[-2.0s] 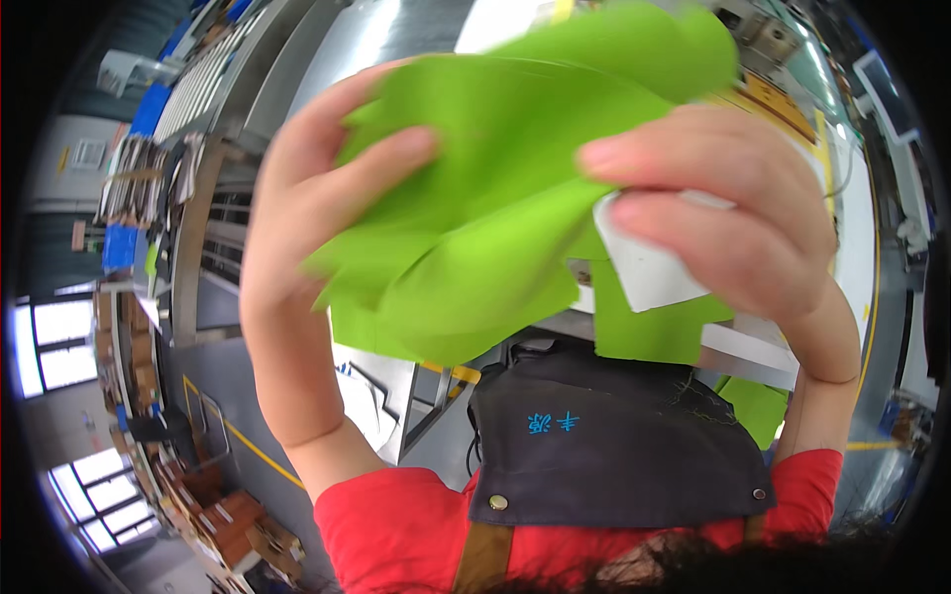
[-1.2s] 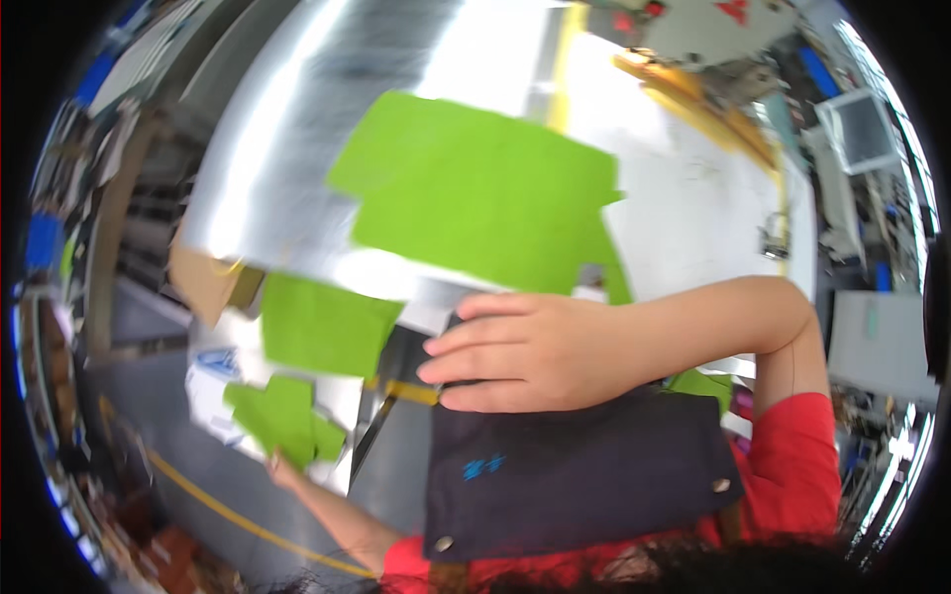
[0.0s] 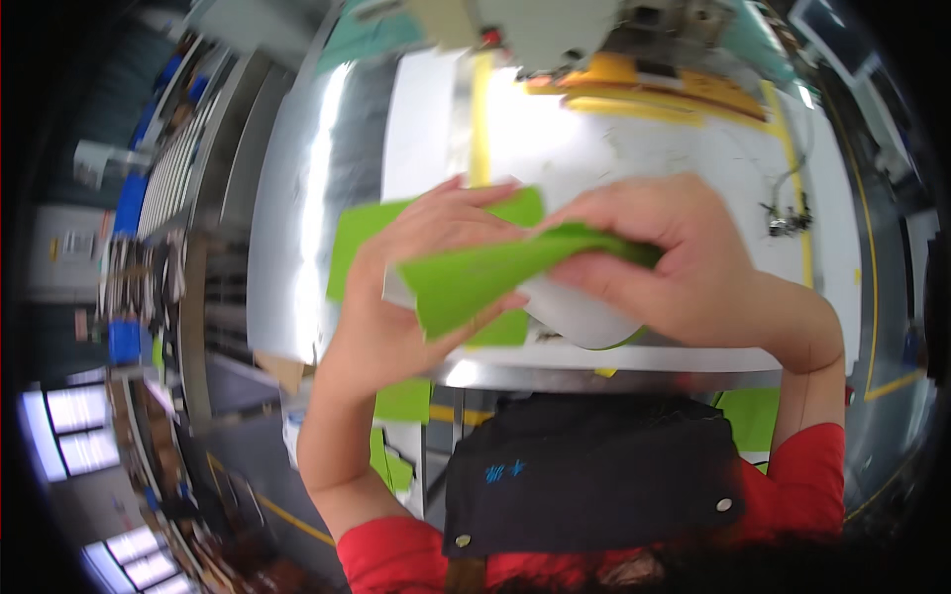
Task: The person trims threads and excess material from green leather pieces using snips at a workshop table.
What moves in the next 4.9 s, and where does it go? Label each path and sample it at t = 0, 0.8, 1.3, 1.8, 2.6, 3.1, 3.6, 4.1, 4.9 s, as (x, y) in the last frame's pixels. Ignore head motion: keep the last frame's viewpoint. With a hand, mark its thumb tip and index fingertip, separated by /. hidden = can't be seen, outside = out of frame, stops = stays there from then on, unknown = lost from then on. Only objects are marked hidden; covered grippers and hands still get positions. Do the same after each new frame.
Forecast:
stitched green leather piece with white backing: hidden hidden hidden (749, 400) (879, 386) (710, 257) (657, 245) (659, 240) (651, 235)
metal thread snips on a black cord: (791, 221) (791, 221) (817, 237) (840, 267) (840, 267) (840, 267) (840, 267) (819, 248) (851, 264)
left hand: (506, 289)/(479, 194) (346, 405)/(328, 394) (613, 246)/(636, 230) (673, 268)/(697, 268) (686, 273)/(724, 264) (657, 232)/(658, 238) (625, 190)/(632, 202) (632, 221)/(631, 198) (622, 185)/(617, 148)
right hand: (574, 274)/(542, 242) (747, 231)/(736, 204) (815, 244)/(821, 231) (700, 398)/(728, 389) (888, 423)/(890, 409) (813, 219)/(797, 206) (793, 237)/(791, 218) (820, 258)/(821, 245) (842, 276)/(838, 251)

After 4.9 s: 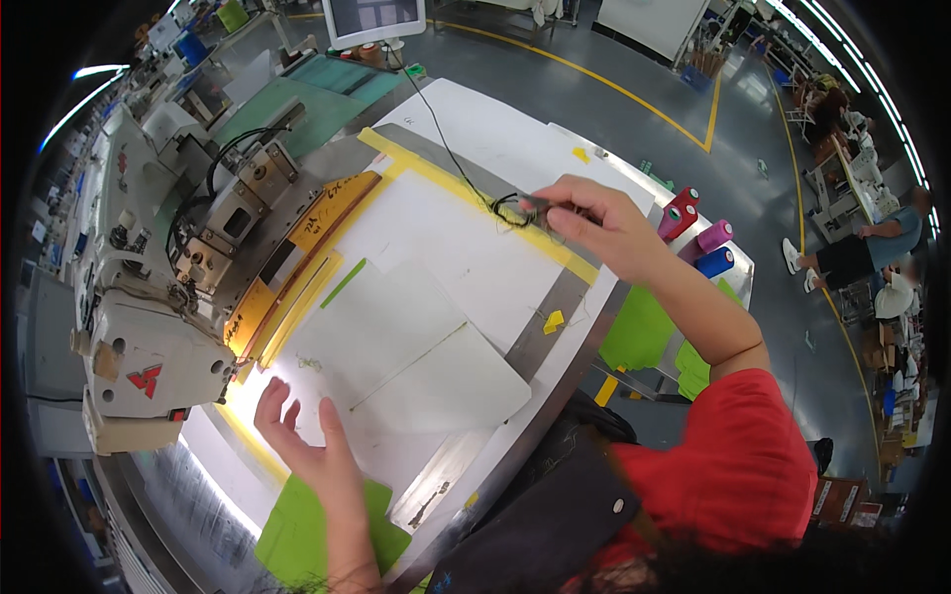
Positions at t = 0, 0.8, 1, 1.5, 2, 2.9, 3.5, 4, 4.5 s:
metal thread snips on a black cord: (547, 208) (637, 239) (669, 243) (651, 271) (587, 273) (398, 399) (390, 391) stops
left hand: (339, 398)/(310, 378) (322, 254)/(322, 276) (389, 268)/(382, 274) (522, 326)/(520, 319) (340, 412)/(309, 402) (389, 401)/(391, 391) (385, 412)/(397, 400) (389, 413)/(398, 399) (387, 415)/(405, 402)
right hand: (558, 216)/(534, 201) (624, 226)/(596, 242) (662, 213)/(631, 207) (631, 274)/(622, 266) (570, 286)/(565, 267) (418, 420)/(408, 390) (416, 402)/(408, 377) (413, 405)/(405, 380) (417, 411)/(405, 384)

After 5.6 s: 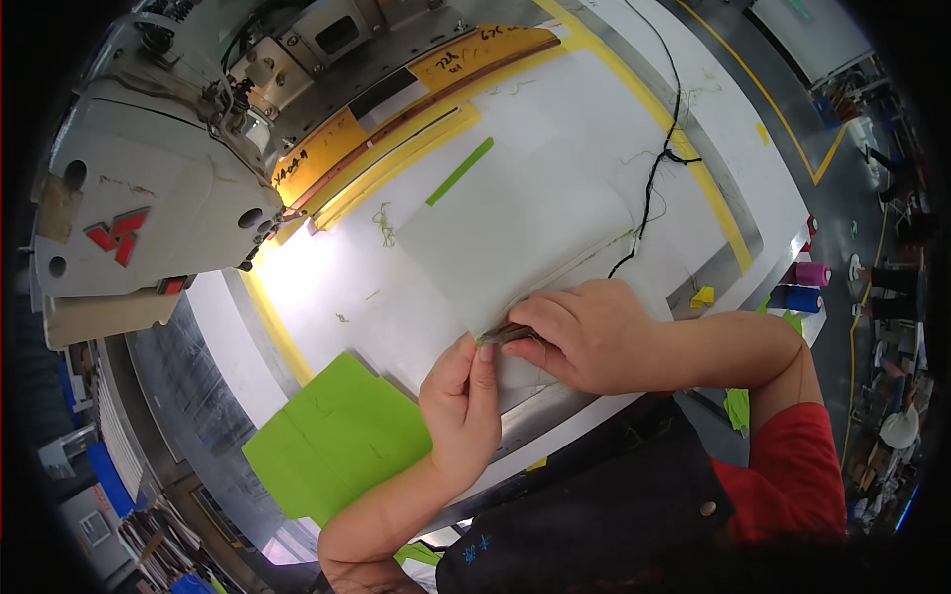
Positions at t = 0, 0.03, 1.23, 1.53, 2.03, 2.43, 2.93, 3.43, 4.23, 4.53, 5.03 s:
stitched green leather piece with white backing: (520, 260) (520, 260) (523, 262) (520, 261) (522, 262) (523, 258) (519, 261) (523, 260) (521, 263) (510, 267) (468, 270)
metal thread snips on a black cord: (510, 334) (509, 334) (504, 343) (505, 330) (504, 331) (508, 330) (501, 333) (503, 333) (503, 336) (521, 325) (509, 311)
left hand: (482, 345)/(492, 328) (483, 347)/(492, 322) (479, 344)/(488, 324) (481, 345)/(485, 317) (485, 342)/(492, 342) (477, 342)/(483, 333) (474, 346)/(479, 332) (481, 344)/(488, 327) (479, 346)/(484, 335) (445, 335)/(452, 315) (476, 339)/(470, 313)
right hand: (516, 352)/(521, 322) (516, 350)/(521, 319) (515, 356)/(521, 330) (514, 347)/(520, 318) (511, 349)/(519, 317) (501, 349)/(512, 324) (502, 348)/(518, 329) (511, 349)/(523, 328) (508, 356)/(516, 327) (518, 351)/(525, 319) (511, 335)/(518, 299)

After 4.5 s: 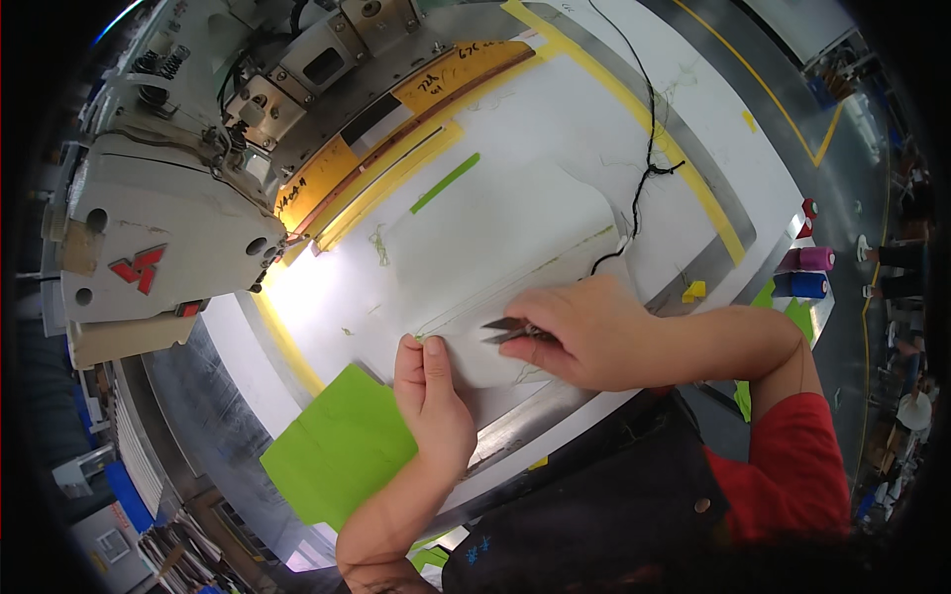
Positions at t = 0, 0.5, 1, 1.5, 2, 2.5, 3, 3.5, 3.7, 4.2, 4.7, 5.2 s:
stitched green leather piece with white backing: (505, 275) (466, 280) (461, 281) (474, 283) (482, 286) (480, 293) (466, 294) (458, 301) (457, 310) (461, 309) (475, 330) (470, 353)
metal thread snips on a black cord: (514, 330) (502, 317) (493, 320) (496, 331) (488, 337) (519, 294) (502, 311) (496, 315) (495, 324) (496, 328) (513, 335) (547, 318)
left hand: (444, 342)/(451, 324) (473, 345)/(468, 321) (473, 343)/(482, 330) (470, 341)/(485, 330) (479, 346)/(490, 336) (455, 346)/(462, 321) (482, 351)/(443, 311) (478, 349)/(446, 320) (473, 350)/(441, 319) (472, 354)/(442, 322) (477, 366)/(436, 324) (462, 390)/(413, 350)
right hand: (512, 354)/(518, 324) (506, 339)/(510, 305) (501, 340)/(509, 309) (504, 350)/(513, 319) (503, 357)/(510, 325) (506, 321)/(513, 291) (509, 333)/(516, 299) (507, 338)/(517, 304) (498, 347)/(508, 314) (499, 345)/(507, 319) (515, 357)/(524, 332) (534, 350)/(535, 326)

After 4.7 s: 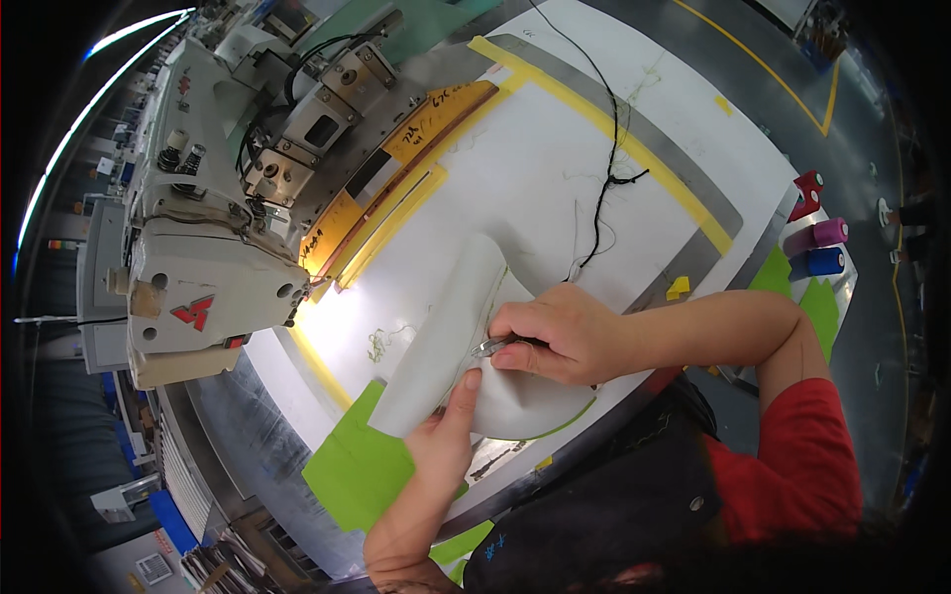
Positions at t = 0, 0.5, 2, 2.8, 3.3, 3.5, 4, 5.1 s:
stitched green leather piece with white backing: (473, 345) (471, 365) (516, 363) (527, 363) (516, 364) (522, 367) (515, 366) (523, 374)
metal thread snips on a black cord: (498, 346) (521, 328) (507, 340) (530, 310) (506, 325) (506, 324) (506, 321) (504, 340)
left hand: (474, 376)/(440, 342) (463, 397)/(423, 366) (495, 357)/(497, 345) (504, 365)/(505, 349) (480, 359)/(479, 335) (488, 361)/(489, 339) (475, 360)/(477, 331) (490, 363)/(493, 351)
right hand: (500, 364)/(508, 343) (508, 357)/(514, 336) (533, 352)/(509, 317) (517, 348)/(511, 309) (523, 342)/(509, 307) (520, 343)/(510, 309) (520, 339)/(512, 309) (523, 353)/(513, 321)

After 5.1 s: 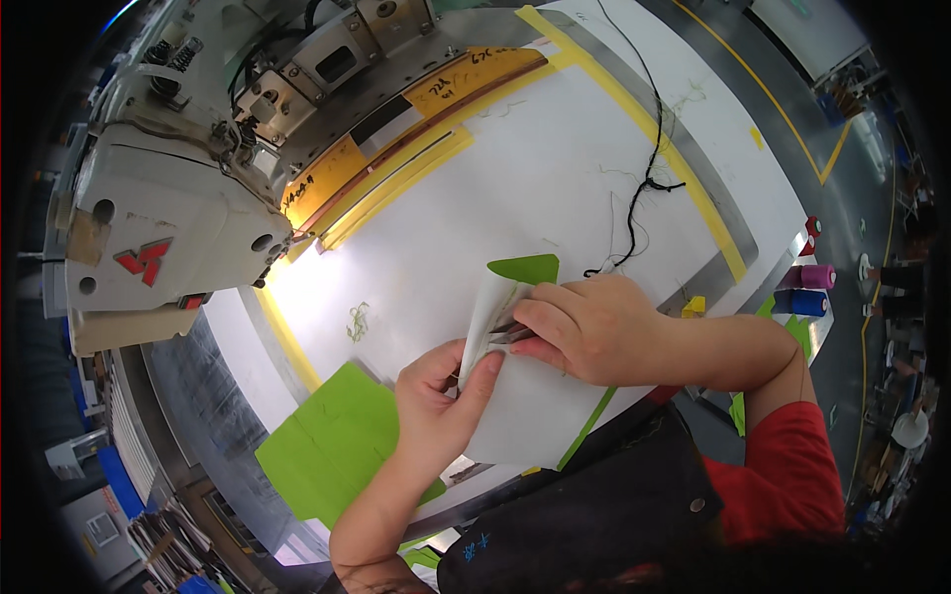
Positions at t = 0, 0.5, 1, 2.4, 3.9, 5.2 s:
stitched green leather piece with white backing: (528, 374) (535, 384) (525, 385) (521, 395) (521, 413) (510, 418)
metal thread snips on a black cord: (513, 334) (535, 328) (517, 323) (517, 322) (517, 346) (533, 352)
left hand: (493, 359)/(495, 344) (507, 364)/(508, 347) (492, 358)/(493, 332) (481, 369)/(485, 322) (493, 373)/(497, 342) (488, 370)/(499, 340)
right hand: (529, 351)/(528, 316) (524, 364)/(528, 321) (533, 341)/(533, 308) (530, 341)/(532, 311) (526, 365)/(528, 338) (539, 365)/(542, 335)

